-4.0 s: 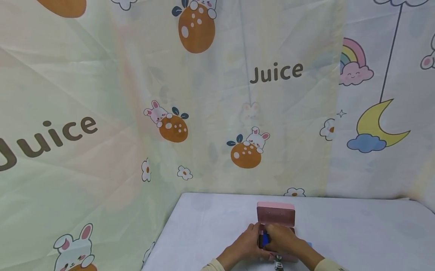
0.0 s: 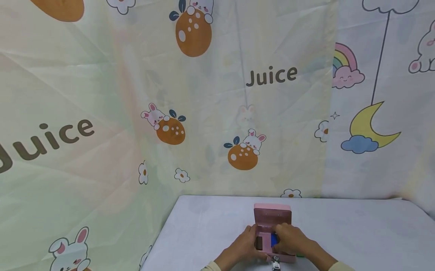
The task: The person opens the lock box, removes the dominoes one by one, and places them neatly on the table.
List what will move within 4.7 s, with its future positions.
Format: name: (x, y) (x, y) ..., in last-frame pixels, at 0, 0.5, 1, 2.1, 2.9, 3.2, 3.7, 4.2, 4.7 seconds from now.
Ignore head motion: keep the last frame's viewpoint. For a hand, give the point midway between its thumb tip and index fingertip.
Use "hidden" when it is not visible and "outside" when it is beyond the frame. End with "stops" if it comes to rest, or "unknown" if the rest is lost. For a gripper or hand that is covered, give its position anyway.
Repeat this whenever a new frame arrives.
dark blue domino: (274, 240) (276, 239) (278, 239) (282, 239) (285, 239) (285, 239) (286, 238) (288, 239) (291, 239)
right hand: (275, 245) (277, 245) (279, 245) (284, 245) (285, 244) (286, 243) (285, 243) (288, 243) (290, 243)

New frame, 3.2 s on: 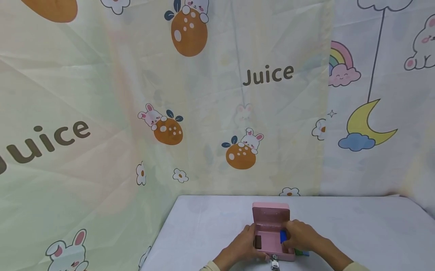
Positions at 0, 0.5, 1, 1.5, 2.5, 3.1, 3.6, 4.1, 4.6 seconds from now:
dark blue domino: (283, 237) (284, 236) (287, 237) (289, 237) (292, 238) (294, 239) (296, 239) (299, 240) (305, 242)
right hand: (284, 242) (284, 241) (287, 242) (288, 241) (293, 243) (294, 244) (296, 244) (300, 246) (305, 248)

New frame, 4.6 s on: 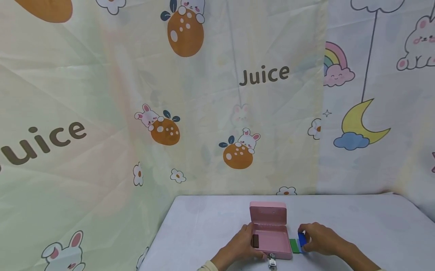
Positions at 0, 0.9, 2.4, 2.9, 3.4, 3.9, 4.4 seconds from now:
dark blue domino: (302, 240) (306, 243) (310, 246) stops
right hand: (302, 246) (306, 248) (309, 252) (309, 250) (299, 243) (279, 237) (269, 240)

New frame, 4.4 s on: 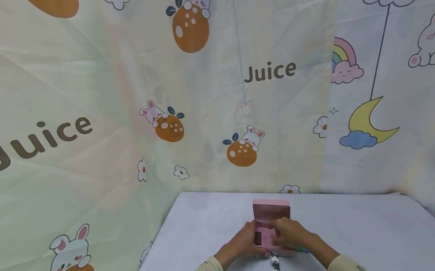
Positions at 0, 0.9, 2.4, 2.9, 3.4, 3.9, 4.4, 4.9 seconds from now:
right hand: (272, 238) (264, 242) (259, 238) (259, 238) (259, 238) (259, 238) stops

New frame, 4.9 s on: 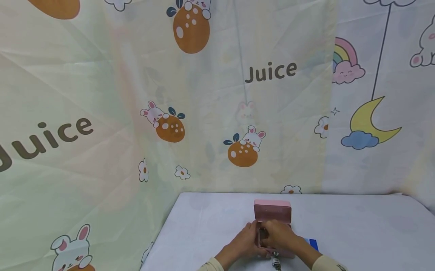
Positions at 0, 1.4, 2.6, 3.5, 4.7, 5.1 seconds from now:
brown domino: (263, 236) (270, 237) (280, 236) (288, 236) (294, 235) (300, 236)
right hand: (263, 239) (269, 239) (280, 241) (288, 240) (295, 240) (299, 242)

